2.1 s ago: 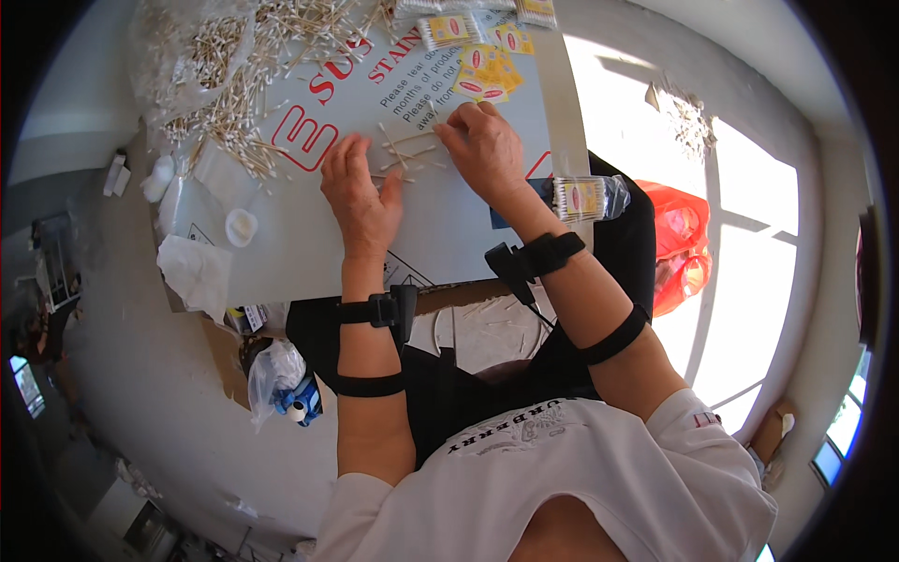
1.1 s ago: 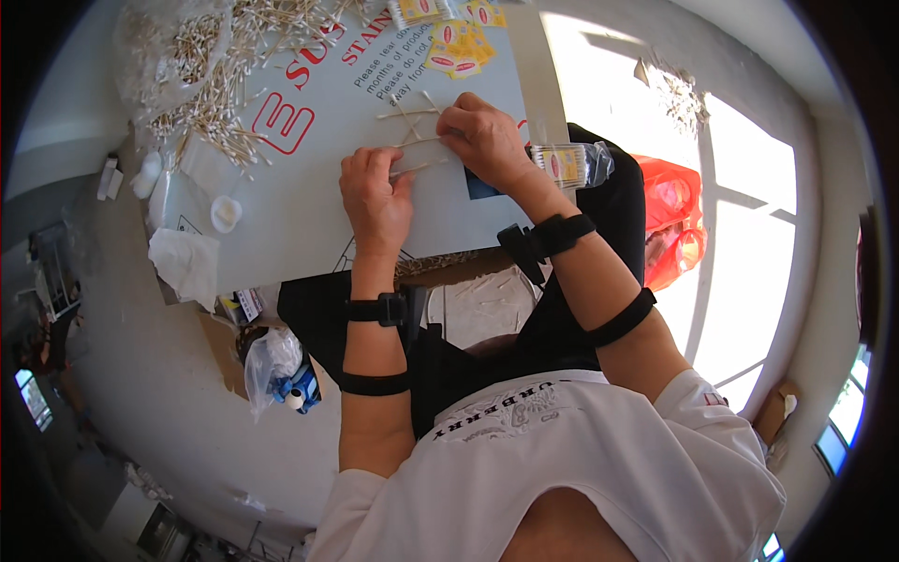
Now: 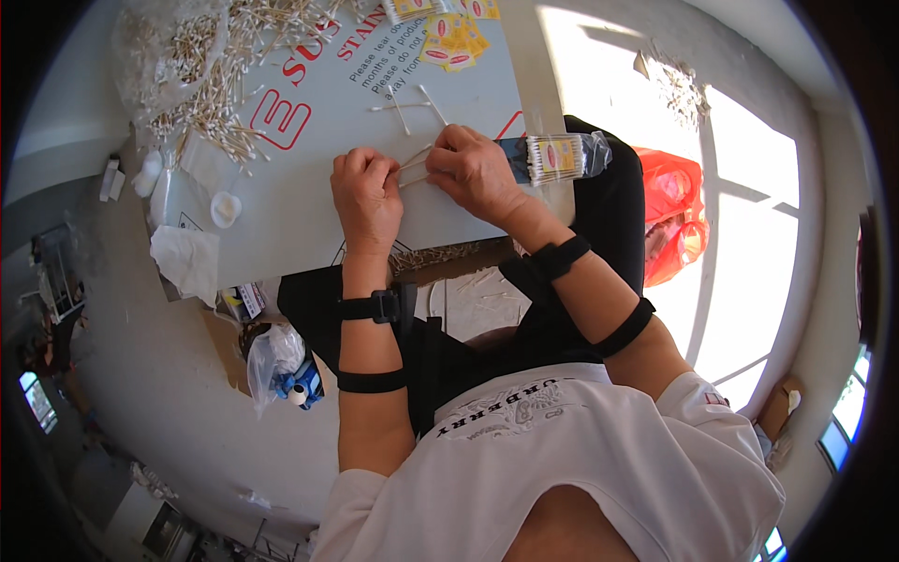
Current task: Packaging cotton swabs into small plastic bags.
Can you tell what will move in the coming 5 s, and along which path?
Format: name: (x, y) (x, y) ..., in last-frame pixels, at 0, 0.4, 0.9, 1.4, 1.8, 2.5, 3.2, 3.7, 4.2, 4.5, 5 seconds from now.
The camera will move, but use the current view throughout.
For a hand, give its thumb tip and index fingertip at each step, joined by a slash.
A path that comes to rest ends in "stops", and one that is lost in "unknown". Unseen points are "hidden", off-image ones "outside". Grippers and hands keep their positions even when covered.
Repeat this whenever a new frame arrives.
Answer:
bunch of cotton swabs: (414, 166) (427, 167) (429, 174) (427, 174) (433, 179) (430, 176) (429, 172) (430, 169) (418, 170) stops
small bunch of cotton swabs: hidden hidden hidden hidden hidden hidden hidden hidden hidden (302, 47) (391, 106)
left hand: (391, 173)/(393, 167) (434, 207)/(402, 156) (446, 209)/(404, 155) (439, 210)/(405, 169) (436, 203)/(405, 165) (446, 193)/(399, 149) (455, 189)/(401, 145) (453, 192)/(412, 147) (386, 135)/(361, 101) (304, 63)/(303, 50) (391, 114)/(388, 108)
right hand: (436, 181)/(438, 169) (442, 172)/(436, 149) (449, 183)/(443, 165) (443, 169)/(446, 166) (438, 155)/(440, 150) (435, 149)/(437, 149) (415, 124)/(423, 122) (426, 129)/(429, 114) (430, 148)/(429, 130) (428, 151)/(428, 135) (443, 132)/(440, 121)

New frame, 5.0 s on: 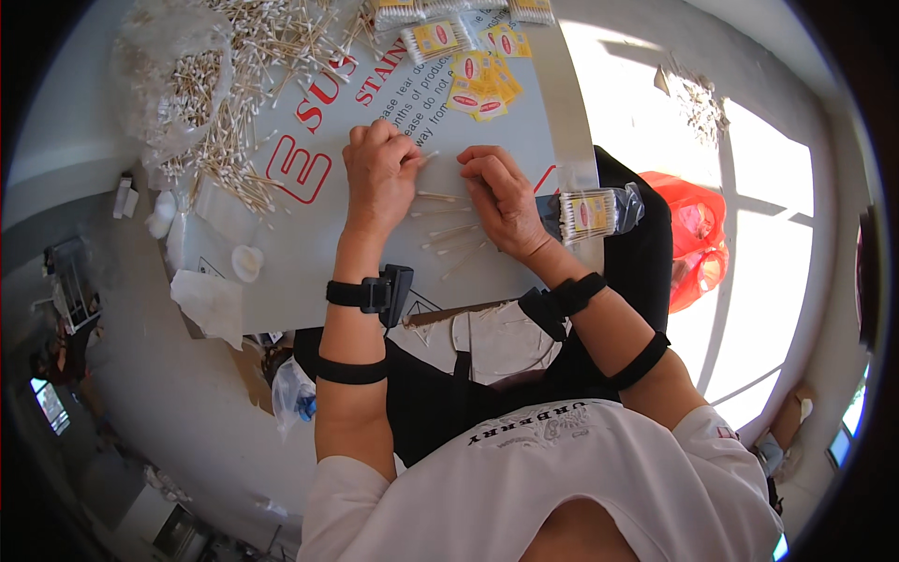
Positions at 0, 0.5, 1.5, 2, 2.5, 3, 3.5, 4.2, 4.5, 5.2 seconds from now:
small bunch of cotton swabs: (419, 159) (415, 172) (415, 172) (415, 172) (415, 172) (415, 172) (415, 172) (435, 171) (427, 174) (427, 174)
left hand: (417, 160)/(414, 156) (385, 137)/(383, 135) (366, 124)/(354, 124) (316, 69)/(301, 82) (306, 103)/(301, 110) (318, 87)/(305, 92) (361, 113)/(355, 110) (453, 213)/(415, 163) unknown
right hand: (473, 185)/(471, 175) (469, 187)/(470, 178) (464, 194)/(467, 181) (466, 196)/(470, 185) (466, 192)/(467, 183) (466, 191)/(469, 183) (464, 190)/(467, 183) (496, 169)/(488, 157) (494, 218)/(491, 193) (478, 242)/(472, 217)

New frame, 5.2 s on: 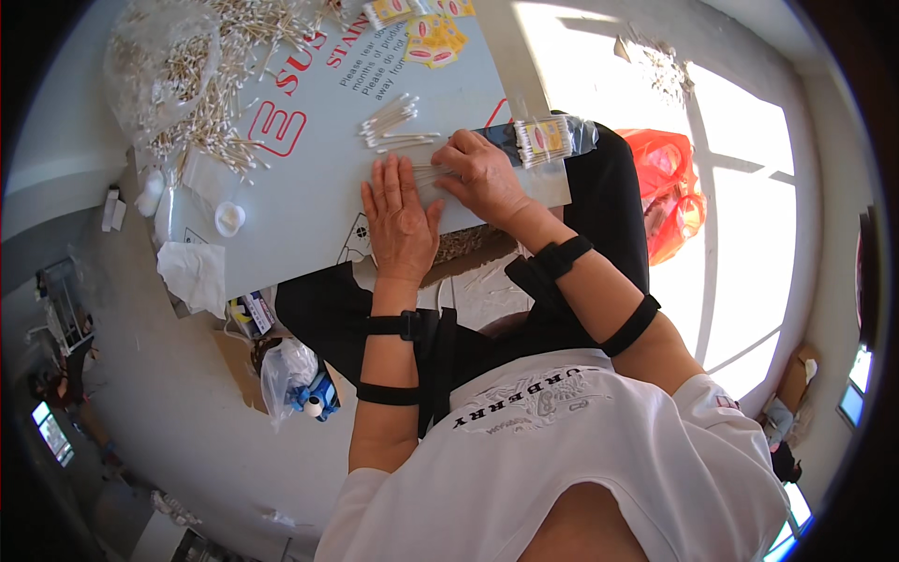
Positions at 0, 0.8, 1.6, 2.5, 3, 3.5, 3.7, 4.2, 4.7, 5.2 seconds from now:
left hand: (437, 202)/(405, 159) (436, 194)/(409, 156) (439, 194)/(409, 155) (438, 183)/(413, 140) (433, 194)/(408, 151) (434, 194)/(404, 155) (436, 193)/(406, 155) (434, 190)/(403, 148) (436, 191)/(403, 149) (439, 187)/(395, 145)
right hand: (444, 182)/(435, 157) (425, 132)/(428, 130) (430, 135)/(435, 130) (440, 122)/(446, 123) (477, 205)/(487, 197) (424, 143)/(422, 134) (411, 126)/(410, 120) (410, 124)/(412, 119) (405, 120)/(404, 112) (421, 136)/(423, 134)

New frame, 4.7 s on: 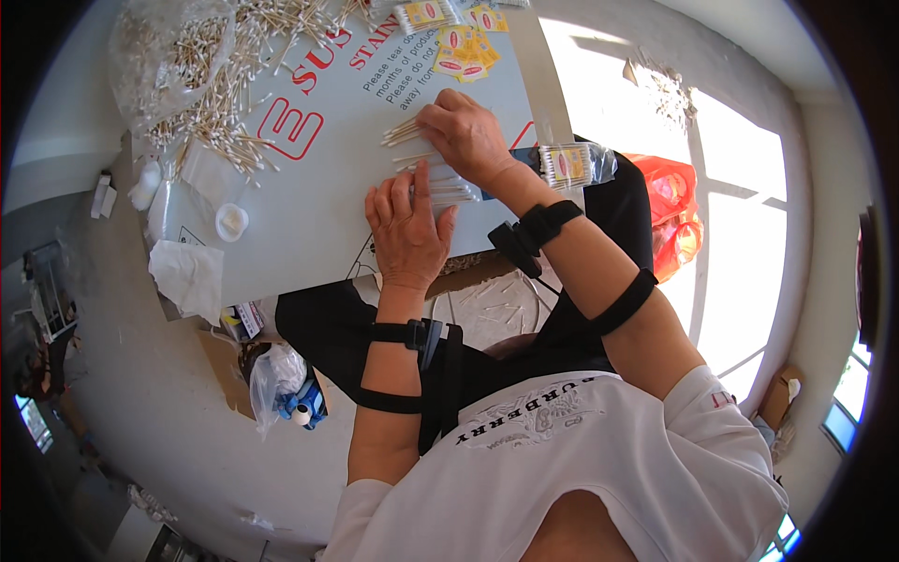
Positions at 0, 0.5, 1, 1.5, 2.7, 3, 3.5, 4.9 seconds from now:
bunch of cotton swabs: (445, 184) (443, 183) (447, 166) (453, 174) (451, 180) (455, 173) (462, 191) (537, 168)
small bunch of cotton swabs: (406, 131) (412, 123) (443, 147) (447, 160) (444, 163) (449, 160) hidden hidden
small plastic bag with yellow label: (576, 166) (576, 166) (576, 166) (576, 166) (576, 166) (576, 166) (576, 166) (553, 165)
left hand: (452, 208)/(424, 163) (455, 205)/(416, 158) (454, 193)/(431, 144) (423, 160)/(399, 129) (405, 167)/(372, 138) (453, 187)/(417, 142) (467, 214)/(433, 163) (535, 190)/(512, 137)
right hand: (426, 132)/(427, 124) (441, 150)/(444, 148) (489, 142)/(481, 127) (469, 144)/(461, 119) (473, 152)/(468, 127) (468, 168)/(459, 133) (466, 201)/(447, 161) (552, 151)/(554, 116)

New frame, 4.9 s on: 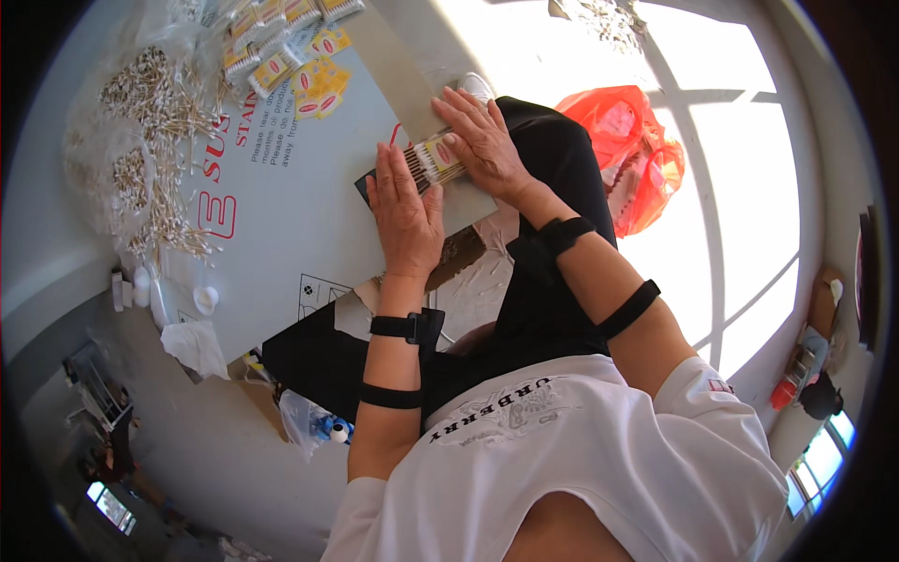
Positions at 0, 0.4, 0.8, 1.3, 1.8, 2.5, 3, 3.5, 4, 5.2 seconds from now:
bunch of cotton swabs: (420, 167) (422, 165) (440, 154) stops
small bunch of cotton swabs: hidden hidden hidden hidden hidden (280, 166) (293, 164) (328, 208) (336, 197) (336, 191)
left hand: (438, 184)/(393, 144) (393, 160)/(364, 133) (391, 155)/(375, 128) (356, 169)/(339, 150) (219, 134)/(212, 141) (268, 191)/(260, 193) (314, 197)/(294, 198) (297, 210)/(291, 199) (364, 215)/(314, 187) unknown
right hand: (443, 138)/(436, 100) (460, 108)/(446, 117) (459, 111)/(447, 121) (487, 99)/(479, 97) (394, 209)/(382, 203) (384, 212)/(371, 205) (322, 164)/(296, 134) (351, 194)/(344, 189) (350, 195)/(351, 186) (357, 183)/(358, 177)

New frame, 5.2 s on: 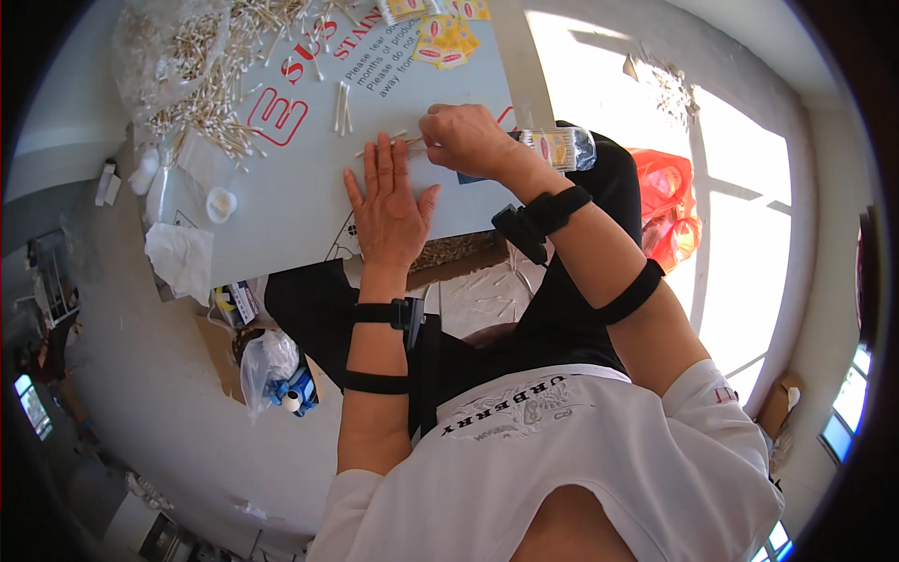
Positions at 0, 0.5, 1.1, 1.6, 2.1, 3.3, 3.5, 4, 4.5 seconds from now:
small bunch of cotton swabs: (413, 145) (415, 141) (407, 153) (410, 154) (407, 158) (408, 165) (406, 169) (412, 174) (414, 173)
few cotton swabs: (343, 108) (343, 108) (343, 108) (343, 108) (343, 108) (343, 108) (343, 108) (343, 108) (366, 107)
right hand: (437, 145)/(441, 140) (480, 198)/(484, 185) (432, 152)/(433, 141) (439, 159)/(437, 147) (432, 143)/(423, 118) (421, 136)/(407, 125) (425, 150)/(412, 142) (428, 151)/(412, 136) (409, 127)/(407, 108)

